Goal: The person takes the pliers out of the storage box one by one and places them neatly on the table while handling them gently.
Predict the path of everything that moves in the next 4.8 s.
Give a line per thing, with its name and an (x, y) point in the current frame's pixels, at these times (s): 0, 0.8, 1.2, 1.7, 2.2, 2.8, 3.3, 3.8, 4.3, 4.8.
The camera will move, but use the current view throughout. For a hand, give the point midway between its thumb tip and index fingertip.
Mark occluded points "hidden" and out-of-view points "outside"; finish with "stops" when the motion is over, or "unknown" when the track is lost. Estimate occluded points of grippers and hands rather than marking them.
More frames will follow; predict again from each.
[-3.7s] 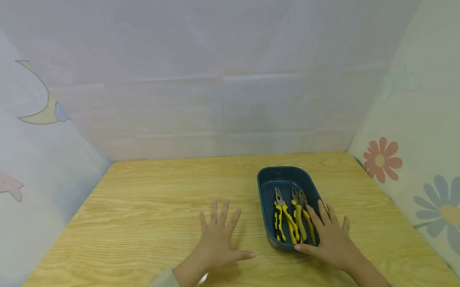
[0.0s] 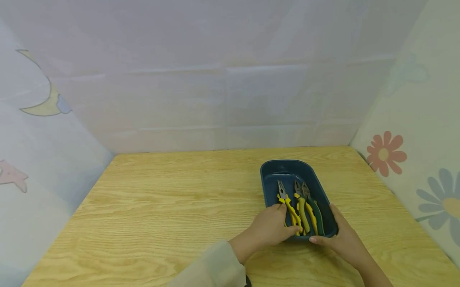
yellow and black needle-nose pliers: (285, 199) (285, 199) (285, 199) (284, 197) (285, 198) (289, 198) (291, 192) (285, 189) (279, 186) (272, 185)
left hand: (298, 218) (292, 220) (293, 221) (294, 219) (294, 219) (293, 217) (290, 214) (286, 207) (281, 206) (274, 206)

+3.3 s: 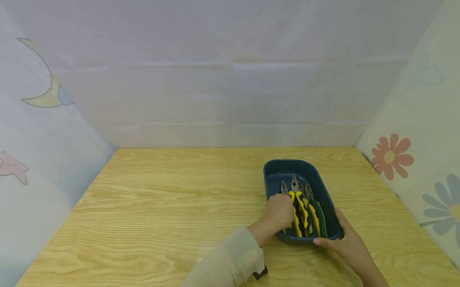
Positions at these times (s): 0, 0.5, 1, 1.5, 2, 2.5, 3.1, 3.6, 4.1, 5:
yellow and black needle-nose pliers: (295, 193) (289, 190) (283, 186) (276, 185) (263, 187) (256, 188) (253, 192) (254, 194) stops
left hand: (293, 215) (289, 208) (285, 206) (277, 207) (266, 208) (257, 209) (253, 210) (253, 212) stops

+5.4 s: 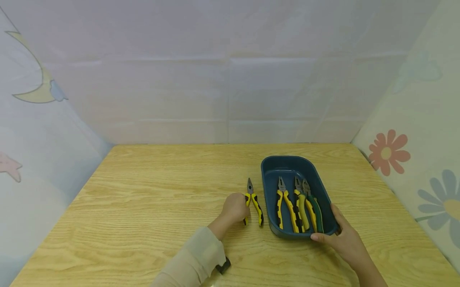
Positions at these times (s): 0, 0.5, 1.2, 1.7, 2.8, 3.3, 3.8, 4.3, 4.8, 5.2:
left hand: (249, 213) (250, 214) (252, 213) (252, 213) (251, 206) (258, 198) (266, 194) (277, 194) (284, 197) (289, 197)

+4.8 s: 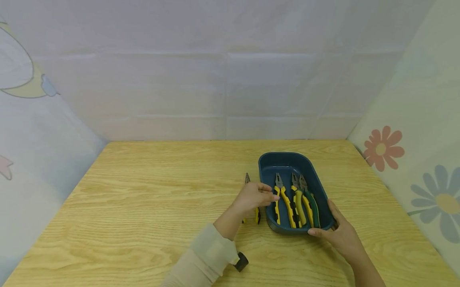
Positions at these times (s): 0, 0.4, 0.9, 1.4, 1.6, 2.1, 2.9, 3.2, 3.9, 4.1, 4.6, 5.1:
left hand: (282, 194) (287, 194) (296, 197) (300, 197) (302, 199) (305, 200) (306, 200) (306, 199) (315, 202) stops

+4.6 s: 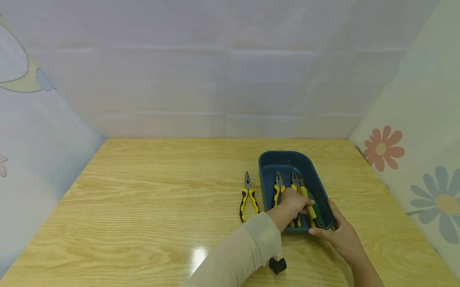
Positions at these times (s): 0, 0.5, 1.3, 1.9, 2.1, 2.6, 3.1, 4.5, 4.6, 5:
green and yellow combination pliers: (303, 187) (303, 187) (296, 177) (296, 174) (295, 174) (292, 175) (280, 176) (250, 176) (248, 177) (242, 178)
left hand: (315, 201) (313, 204) (304, 193) (302, 190) (301, 190) (296, 192) (285, 194) (251, 191) (249, 192) (244, 195)

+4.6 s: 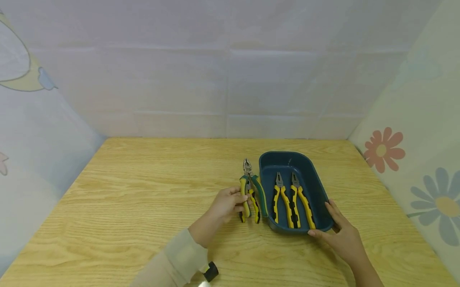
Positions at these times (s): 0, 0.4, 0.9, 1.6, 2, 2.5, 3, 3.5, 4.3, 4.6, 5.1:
green and yellow combination pliers: (249, 177) (243, 179) (235, 181) (228, 184) (227, 185) stops
left hand: (249, 193) (244, 195) (236, 197) (230, 200) (229, 201) (228, 201) (227, 202) (227, 203) (224, 203) stops

